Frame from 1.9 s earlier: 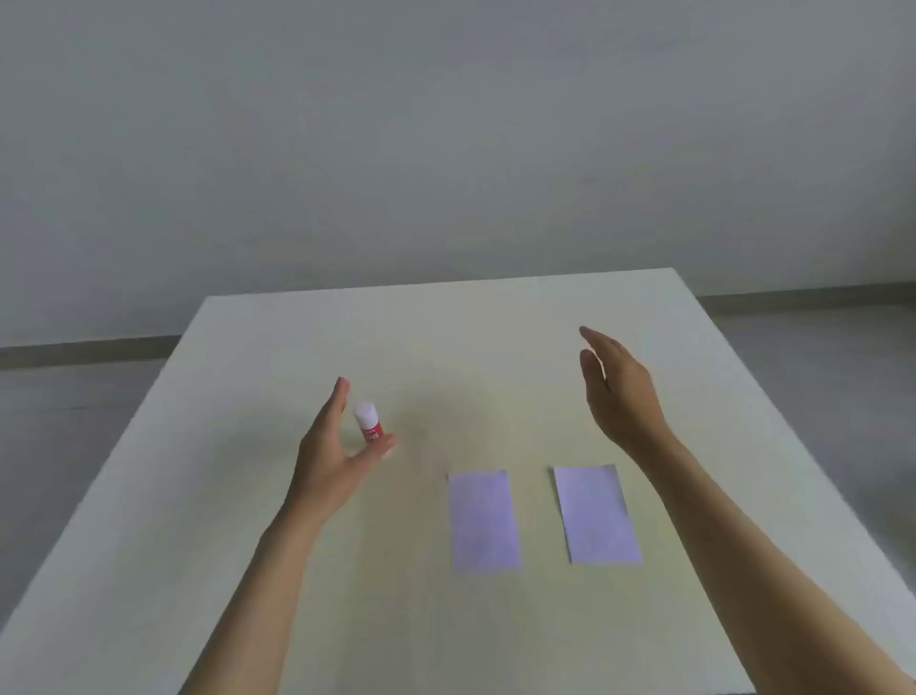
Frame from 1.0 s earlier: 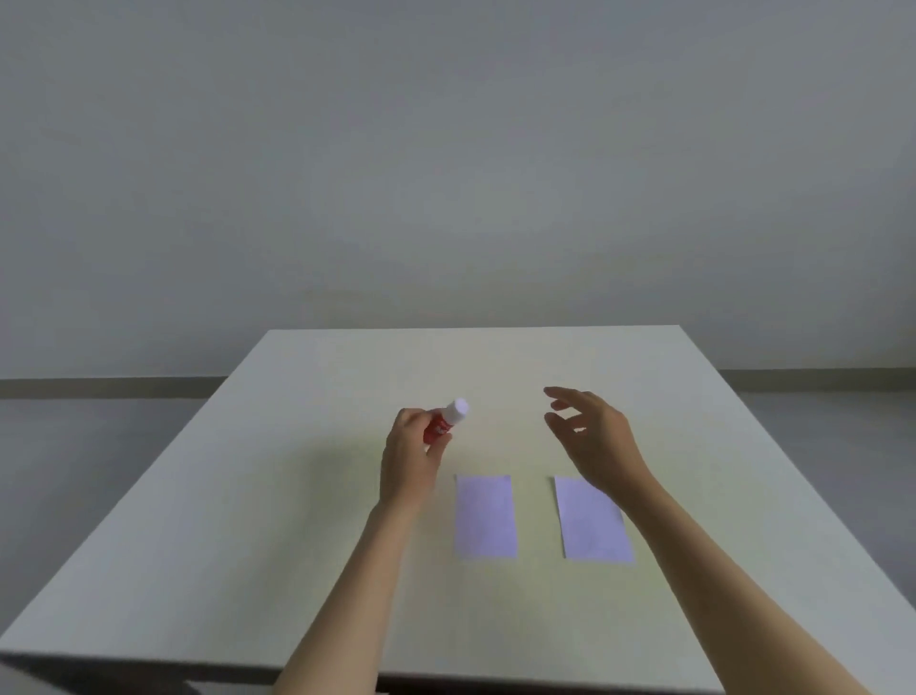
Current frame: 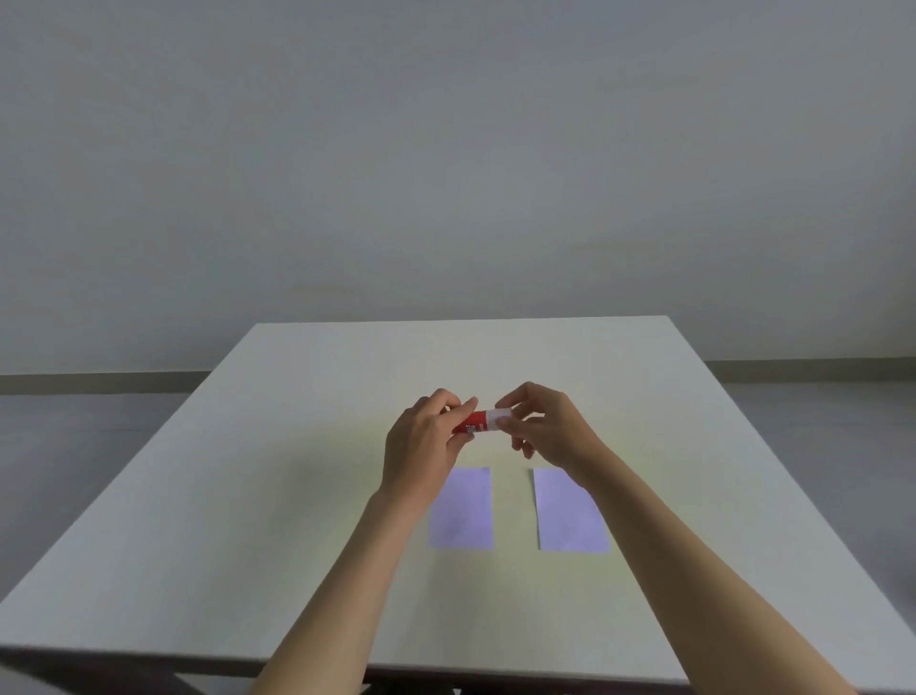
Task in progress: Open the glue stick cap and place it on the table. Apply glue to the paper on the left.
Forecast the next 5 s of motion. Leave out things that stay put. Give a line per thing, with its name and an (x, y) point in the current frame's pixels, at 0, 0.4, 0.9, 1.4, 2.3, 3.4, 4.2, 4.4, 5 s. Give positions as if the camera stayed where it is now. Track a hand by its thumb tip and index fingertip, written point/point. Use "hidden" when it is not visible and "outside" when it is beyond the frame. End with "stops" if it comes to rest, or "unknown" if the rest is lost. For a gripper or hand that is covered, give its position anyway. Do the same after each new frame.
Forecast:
red and white glue stick: (472, 423) (425, 414) (420, 401) (471, 424) (461, 446) (461, 449) (498, 450) (462, 457) (445, 501)
white glue stick cap: (498, 418) (617, 404) (622, 424) stops
left hand: (467, 429)/(472, 394) (429, 422)/(423, 407) (427, 407)/(426, 406) (455, 401)/(466, 413) (449, 412)/(465, 413) (442, 531)/(447, 458) stops
right hand: (500, 417)/(501, 414) (616, 401)/(621, 396) (627, 423)/(626, 395) (476, 440)/(476, 423) (471, 457)/(450, 477) (459, 450)/(464, 449) (496, 452)/(503, 460) (459, 463)/(468, 465) (442, 502)/(450, 514)

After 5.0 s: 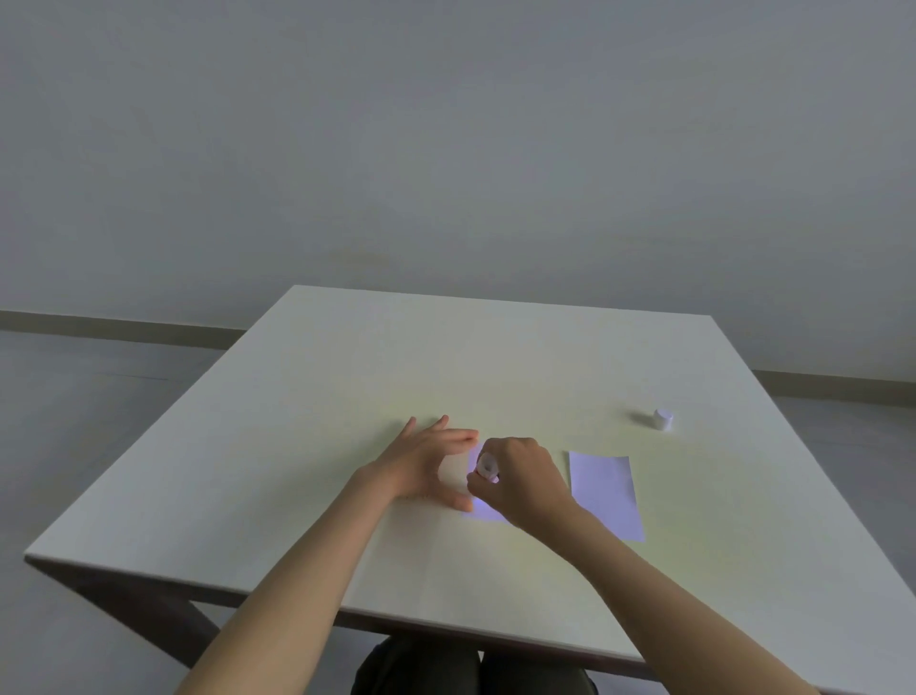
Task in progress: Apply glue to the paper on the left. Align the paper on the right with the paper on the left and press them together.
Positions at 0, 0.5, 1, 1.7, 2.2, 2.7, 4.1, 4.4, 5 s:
red and white glue stick: (485, 473) (536, 483) (490, 452) (529, 444) (529, 479) (552, 480) (427, 366) (430, 382) (429, 385)
left hand: (475, 504)/(479, 434) (475, 506)/(476, 433) (475, 503)/(478, 431) (472, 506)/(476, 438) (473, 507)/(473, 437) (475, 508)/(474, 440) (425, 347)/(428, 379) (425, 378)/(430, 397) (427, 373)/(429, 396)
right hand: (481, 474)/(490, 485) (525, 486)/(541, 491) (480, 456)/(492, 460) (526, 443)/(530, 446) (525, 473)/(529, 478) (538, 480)/(548, 491) (638, 473)/(652, 466) (614, 478)/(633, 466) (648, 472)/(640, 477)

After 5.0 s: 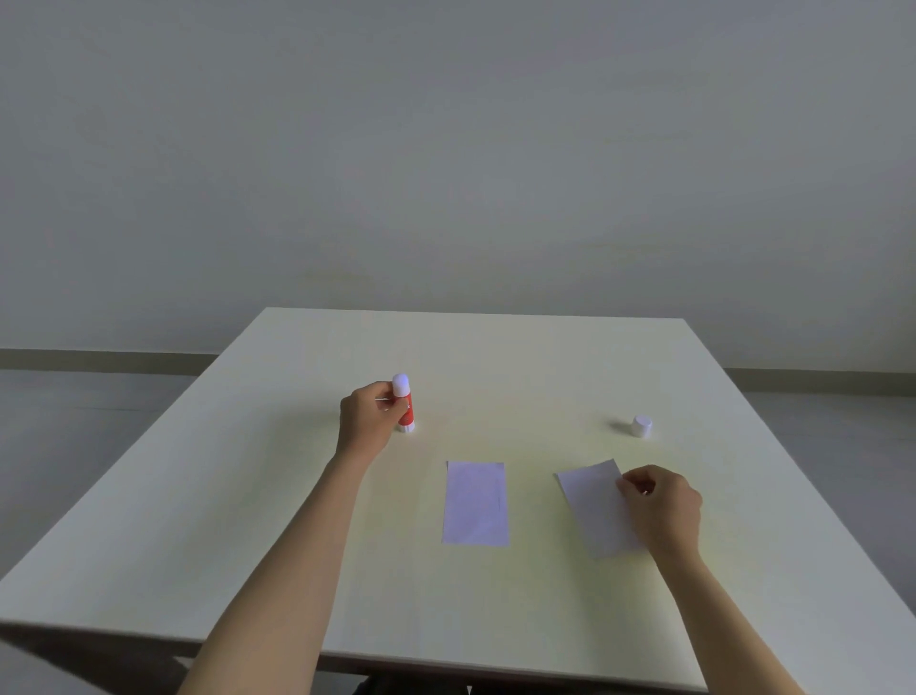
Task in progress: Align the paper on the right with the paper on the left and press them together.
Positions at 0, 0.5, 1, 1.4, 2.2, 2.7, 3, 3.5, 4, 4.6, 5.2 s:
light purple paper sheet: (600, 507) (590, 485) (485, 468) (474, 484) (475, 485) (475, 498) stops
left hand: (401, 393)/(405, 417) (399, 387)/(365, 358) (453, 457)/(454, 457) (447, 475)/(445, 473) (449, 478)/(449, 476) (443, 490)/(437, 494) (442, 492)/(434, 499) (445, 495)/(437, 501) (446, 493)/(437, 487) (454, 537)/(464, 470) (457, 537)/(464, 471)
right hand: (629, 482)/(621, 487) (617, 467)/(614, 471) (513, 443)/(515, 457) (507, 473)/(513, 482) (515, 486)/(515, 493) (514, 493)/(515, 500) (514, 496)/(517, 501) (514, 501)/(523, 505) (518, 504)/(521, 503) (516, 503)/(521, 499) (525, 539)/(501, 528)

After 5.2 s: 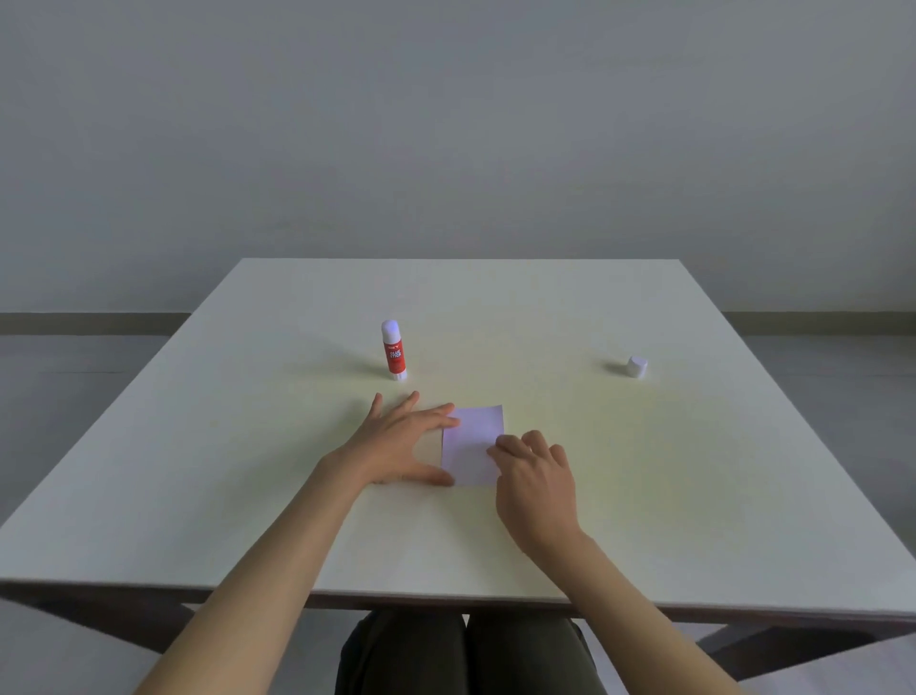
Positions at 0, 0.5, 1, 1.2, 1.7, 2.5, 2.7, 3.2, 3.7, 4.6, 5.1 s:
right hand: (522, 479)/(497, 470) (525, 442)/(498, 433) (527, 512)/(503, 511) (511, 451)/(491, 451) (500, 517)/(473, 528) (491, 491)/(470, 502) (521, 525)/(484, 522) (506, 421)/(465, 409) (535, 477)/(498, 478) (525, 450)/(491, 449) (519, 417)/(484, 408)

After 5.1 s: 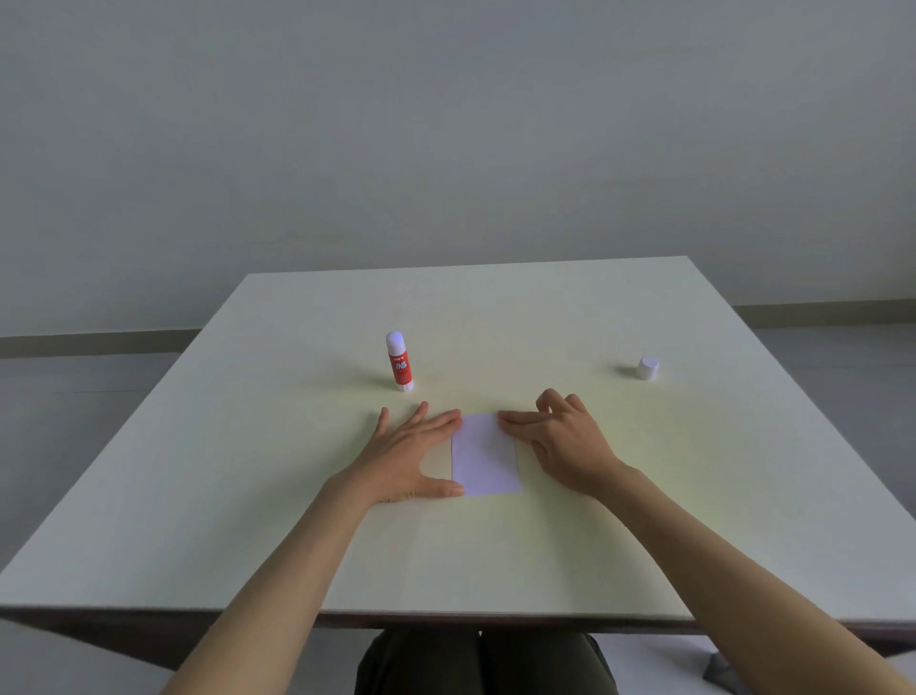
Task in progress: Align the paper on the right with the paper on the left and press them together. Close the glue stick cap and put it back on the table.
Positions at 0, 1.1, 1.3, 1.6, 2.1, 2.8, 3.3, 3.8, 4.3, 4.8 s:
red and white glue stick: (399, 363) (399, 363) (399, 363) (399, 363) (399, 363) (416, 353) (441, 357) (444, 357) (449, 365) (451, 373)
white glue stick cap: (648, 368) (648, 368) (648, 368) (648, 368) (585, 363) (489, 356) (476, 347) (473, 347) (475, 360) (476, 367)
left hand: (463, 485)/(460, 412) (465, 485)/(463, 414) (463, 484)/(458, 414) (462, 486)/(461, 414) (420, 395)/(407, 372) (428, 362)/(425, 369) (453, 360)/(450, 339) (449, 367)/(446, 330) (455, 370)/(453, 337) (459, 377)/(457, 340)
right hand: (529, 425)/(493, 416) (505, 460)/(477, 448) (540, 497)/(500, 487) (596, 434)/(565, 399) (646, 378)/(624, 364) (489, 368)/(494, 353) (474, 355)/(481, 345) (477, 353)/(476, 339) (468, 361)/(480, 334) (477, 348)/(495, 372)

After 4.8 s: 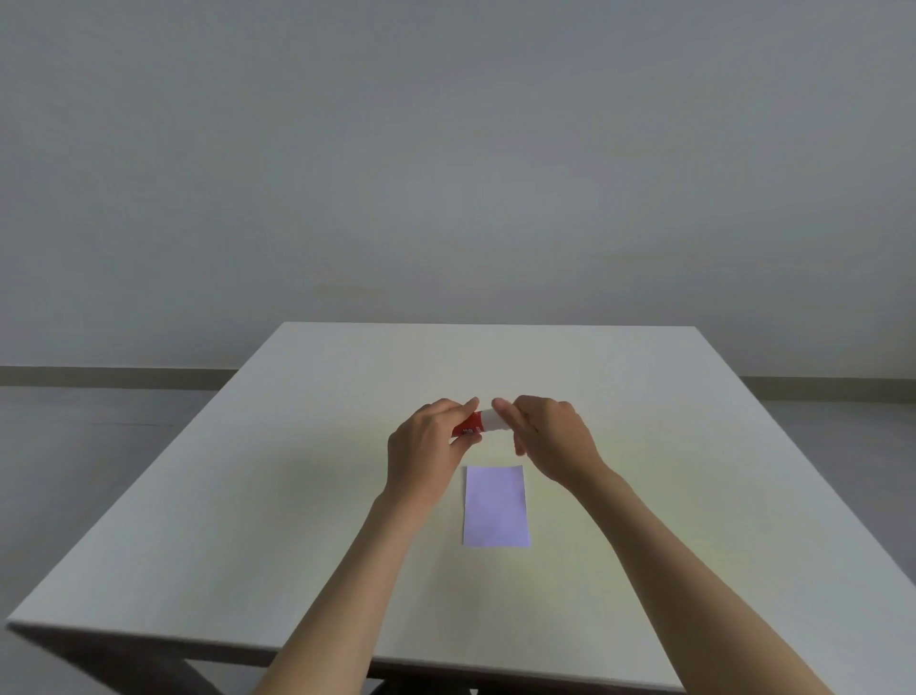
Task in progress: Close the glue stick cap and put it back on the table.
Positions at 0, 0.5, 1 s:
red and white glue stick: (468, 424) (412, 382) (419, 409)
white glue stick cap: (492, 420) (412, 357) (416, 390)
left hand: (475, 428)/(475, 394) (420, 382)/(413, 380) (423, 412)/(414, 413)
right hand: (494, 402)/(509, 426) (525, 419)/(529, 401) (530, 441)/(528, 419)

